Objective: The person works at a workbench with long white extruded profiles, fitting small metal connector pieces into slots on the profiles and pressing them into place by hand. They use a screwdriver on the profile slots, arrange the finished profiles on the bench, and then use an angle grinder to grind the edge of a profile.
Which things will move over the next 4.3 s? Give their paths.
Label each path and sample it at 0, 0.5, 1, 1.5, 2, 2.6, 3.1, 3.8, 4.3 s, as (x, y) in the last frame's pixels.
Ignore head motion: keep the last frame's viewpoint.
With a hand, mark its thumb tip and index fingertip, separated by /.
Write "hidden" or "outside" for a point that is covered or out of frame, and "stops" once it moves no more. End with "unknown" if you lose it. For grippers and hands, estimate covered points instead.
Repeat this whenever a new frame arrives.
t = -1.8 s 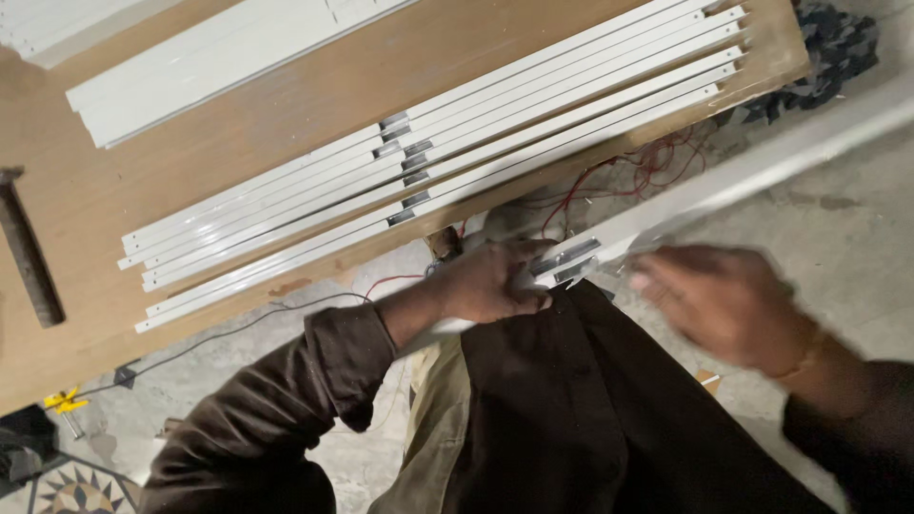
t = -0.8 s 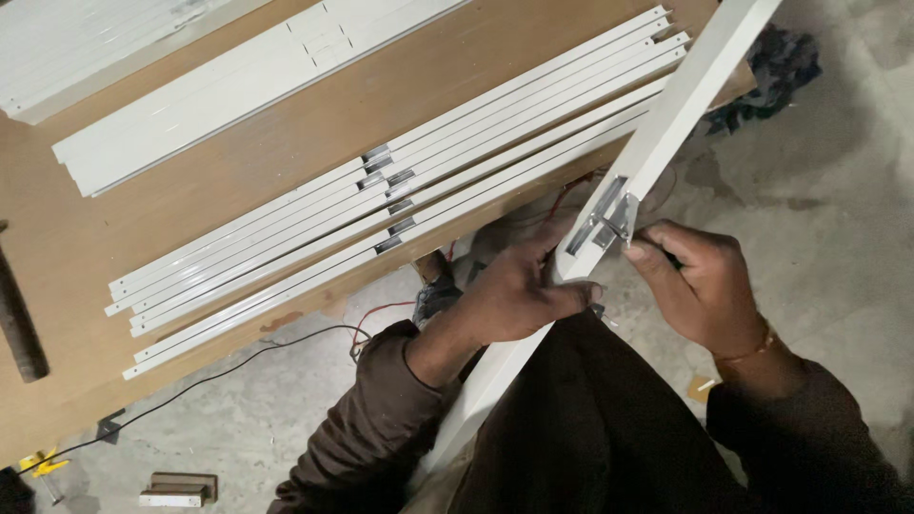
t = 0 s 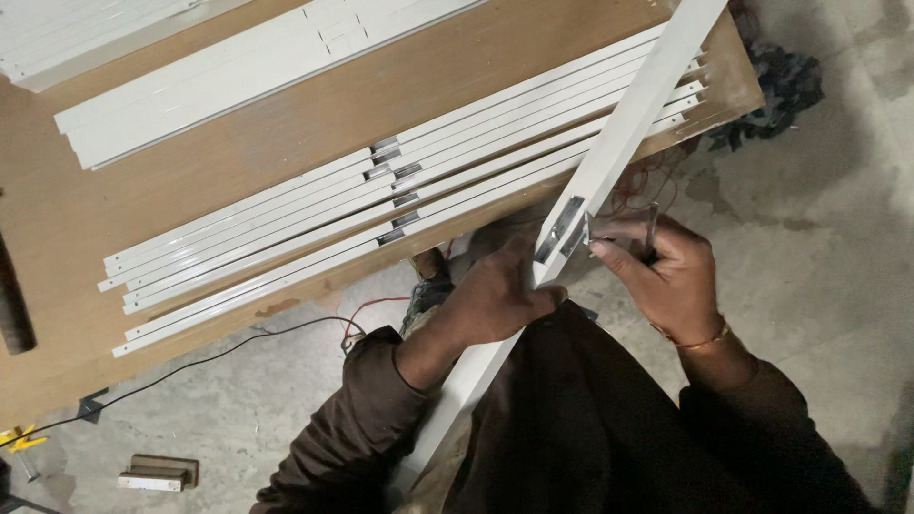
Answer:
white slotted profile: (561, 231) (560, 235) (555, 237) (538, 221) (532, 162) (508, 106) (499, 82) (547, 132) (553, 143)
green-handled screwdriver: (651, 240) (616, 258) (641, 262) (674, 287) (606, 275) (577, 135) (571, 167) (679, 170) (650, 203)
left hand: (557, 299)/(542, 231) (557, 304)/(548, 232) (552, 306)/(534, 224) (530, 290)/(512, 214) (535, 227)/(486, 166) (547, 126)/(531, 63) (525, 94)/(505, 28) (551, 181)/(563, 181) (547, 186)/(567, 195)
right hand: (598, 247)/(599, 228) (581, 255)/(585, 245) (612, 253)/(614, 247) (652, 296)/(654, 272) (603, 279)/(578, 252) (580, 153)/(580, 113) (553, 123)/(537, 108) (594, 156)/(619, 120) (599, 176)/(612, 167)

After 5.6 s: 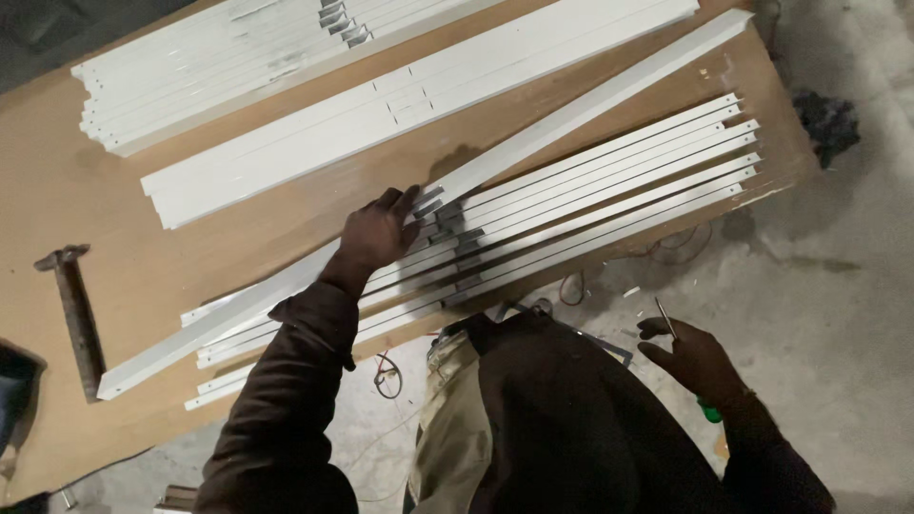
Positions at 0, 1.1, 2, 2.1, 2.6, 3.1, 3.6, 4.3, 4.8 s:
white slotted profile: (426, 204) (450, 228) (446, 207) (446, 207) (444, 203) (442, 200) (430, 205) (416, 213) (411, 227)
green-handled screwdriver: (681, 350) (591, 282) (492, 137) (472, 142) (489, 137) stops
bunch of white slotted profiles: (466, 250) (466, 250) (481, 245) (483, 240) (479, 236) (481, 231) (468, 235) (485, 245) (485, 272)
left hand: (420, 225)/(416, 186) (446, 268)/(414, 235) (486, 297)/(483, 306) (479, 291)/(477, 307) (482, 272)/(469, 296) (478, 267)/(466, 288) (457, 273)/(448, 288) (358, 281)/(336, 251) (383, 285)/(358, 240)
right hand: (641, 348)/(642, 326) (606, 307)/(602, 301) (512, 137)/(498, 131) (499, 147)/(484, 135) (551, 214)/(508, 155) (586, 219)/(515, 175) (566, 227)/(500, 177) (530, 292)/(540, 287) (492, 309)/(499, 310)

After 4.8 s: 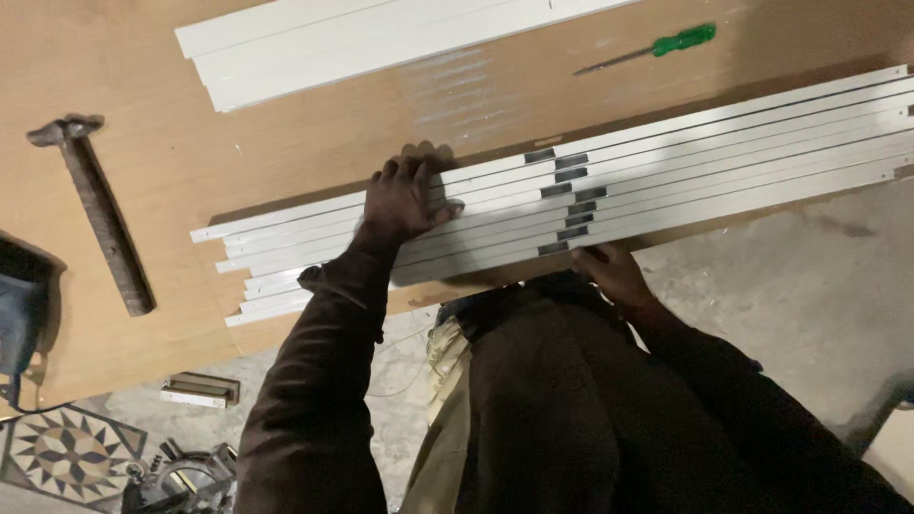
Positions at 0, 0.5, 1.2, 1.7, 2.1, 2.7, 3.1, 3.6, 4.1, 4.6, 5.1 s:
white slotted profile: (540, 156) (545, 161) (545, 161) (545, 161) (545, 163) (562, 156) stops
green-handled screwdriver: (651, 50) (651, 50) (651, 50) (651, 50) (651, 50) (651, 50) (647, 54) (515, 169) (501, 184) (524, 221) (605, 224)
bunch of white slotted profiles: (574, 208) (582, 207) (589, 196) (584, 205) stops
white profile with pencil marks: (554, 9) (554, 9) (554, 9) (554, 9) (554, 9) (554, 9) (554, 9) (554, 9) (568, 19) (610, 78) (619, 70)
white profile with pencil marks: (386, 26) (386, 26) (386, 26) (386, 26) (386, 26) (386, 26) (386, 26) (386, 26) (544, 9) (586, 61) (603, 46)
white profile with pencil marks: (328, 10) (328, 10) (328, 10) (328, 10) (328, 10) (328, 10) (328, 10) (328, 10) outside (578, 30) (595, 18)
left hand: (465, 211)/(436, 152) (541, 217)/(525, 154) (209, 297)/(202, 294) (252, 283)/(232, 282) (232, 226)/(199, 222) (238, 221)/(193, 218) (466, 189)/(435, 163) (517, 152)/(533, 147) (506, 162)/(516, 160) (538, 193)/(547, 194) (614, 220)/(623, 220)
right hand: (572, 249)/(571, 249) (586, 237)/(582, 245) (618, 223)/(641, 198) (588, 171)/(593, 128) (583, 164)/(592, 127) (611, 129)/(617, 107) (648, 78)/(640, 52) (604, 58)/outside (618, 57)/outside (648, 102)/(602, 39) (649, 94)/(647, 36)

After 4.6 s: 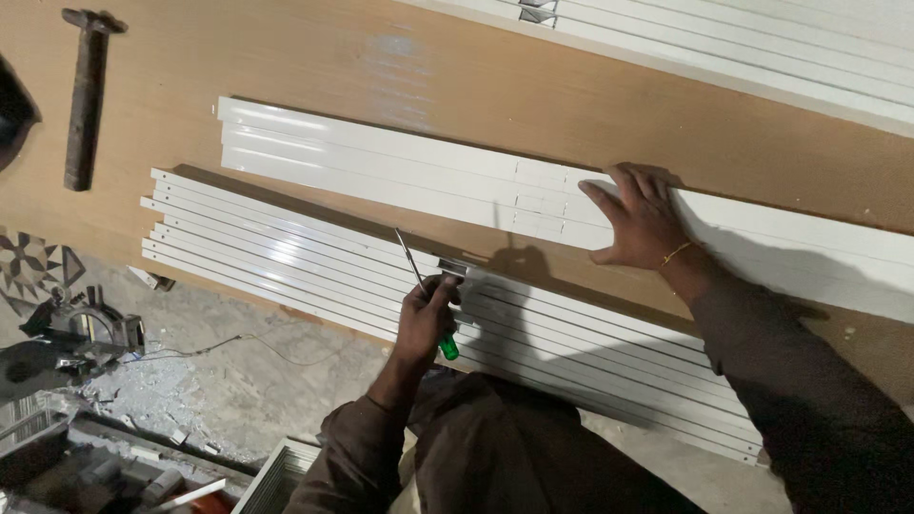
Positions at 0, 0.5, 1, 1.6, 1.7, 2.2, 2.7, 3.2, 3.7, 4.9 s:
green-handled screwdriver: (427, 296) (500, 354) (633, 311) (737, 153) stops
white profile with pencil marks: (538, 228) (535, 230) (533, 226) (533, 226) (533, 226) (532, 232) (512, 241) (518, 239) (514, 230) (525, 245)
left hand: (450, 280)/(461, 285) (505, 341)/(513, 345) (563, 389)/(572, 361) (666, 369)/(666, 339) (675, 327)/(675, 287) (704, 270)/(705, 239) (665, 289)/(670, 265) (668, 271)/(674, 250) (670, 260)/(678, 224) (668, 257)/(676, 214)
right hand: (599, 261)/(585, 187) (593, 257)/(612, 210) (642, 334)/(652, 315) (779, 145)/(811, 125) outside outside outside outside outside outside

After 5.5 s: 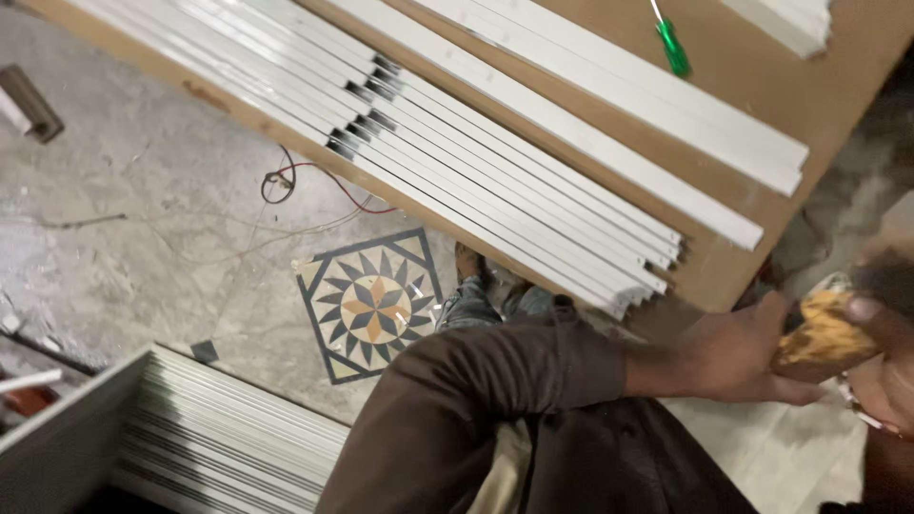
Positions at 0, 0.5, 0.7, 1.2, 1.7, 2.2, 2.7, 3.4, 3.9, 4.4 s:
white profile with pencil marks: (450, 57) (450, 57) (450, 57) (450, 57) (452, 48) (450, 52) (469, 66) stops
yellow angle grinder: (845, 323) (823, 206) (821, 180) (718, 28) (568, 27) (571, 50) stops
left hand: (831, 415)/(793, 319) (799, 331)/(788, 242) (792, 286)/(823, 202) (696, 210)/(699, 146) (631, 146)/(630, 144) (639, 139)/(640, 137) (638, 146)/(640, 145) (637, 137)/(642, 136) stops
right hand: (864, 319)/(840, 285) (849, 202)/(809, 180) (835, 152)/(805, 126) (737, 63)/(723, 68) (603, 86)/(599, 55) (604, 90)/(597, 62) (597, 91)/(593, 61) (602, 89)/(595, 64) (600, 89)/(590, 65) (602, 89)/(597, 62)

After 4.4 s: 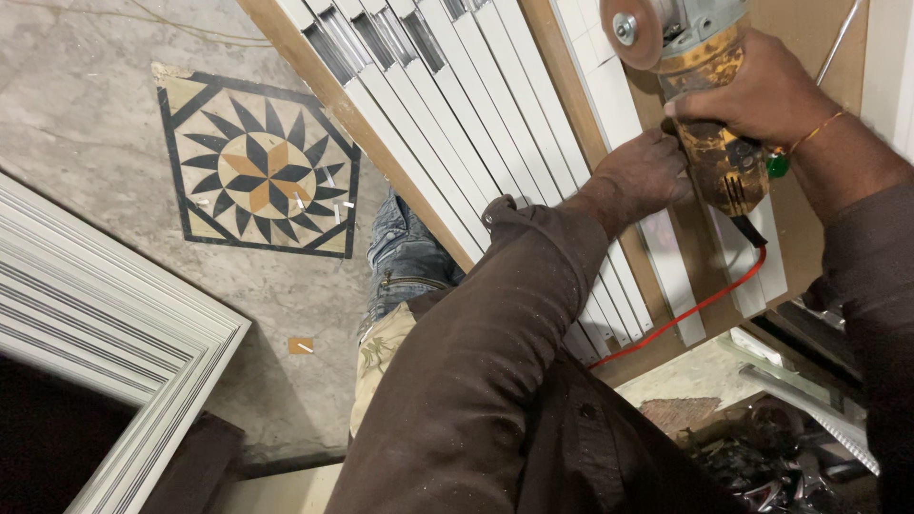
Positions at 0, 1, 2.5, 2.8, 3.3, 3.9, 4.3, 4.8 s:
yellow angle grinder: (708, 86) (708, 85) (709, 92) (708, 91) (708, 85) (705, 74) stops
right hand: (674, 111)/(688, 67) (672, 108)/(690, 64) (674, 117)/(695, 74) (675, 116)/(696, 71) (677, 110)/(695, 71) (671, 100)/(695, 56) (668, 96)/(686, 47) (667, 92)/(679, 46)

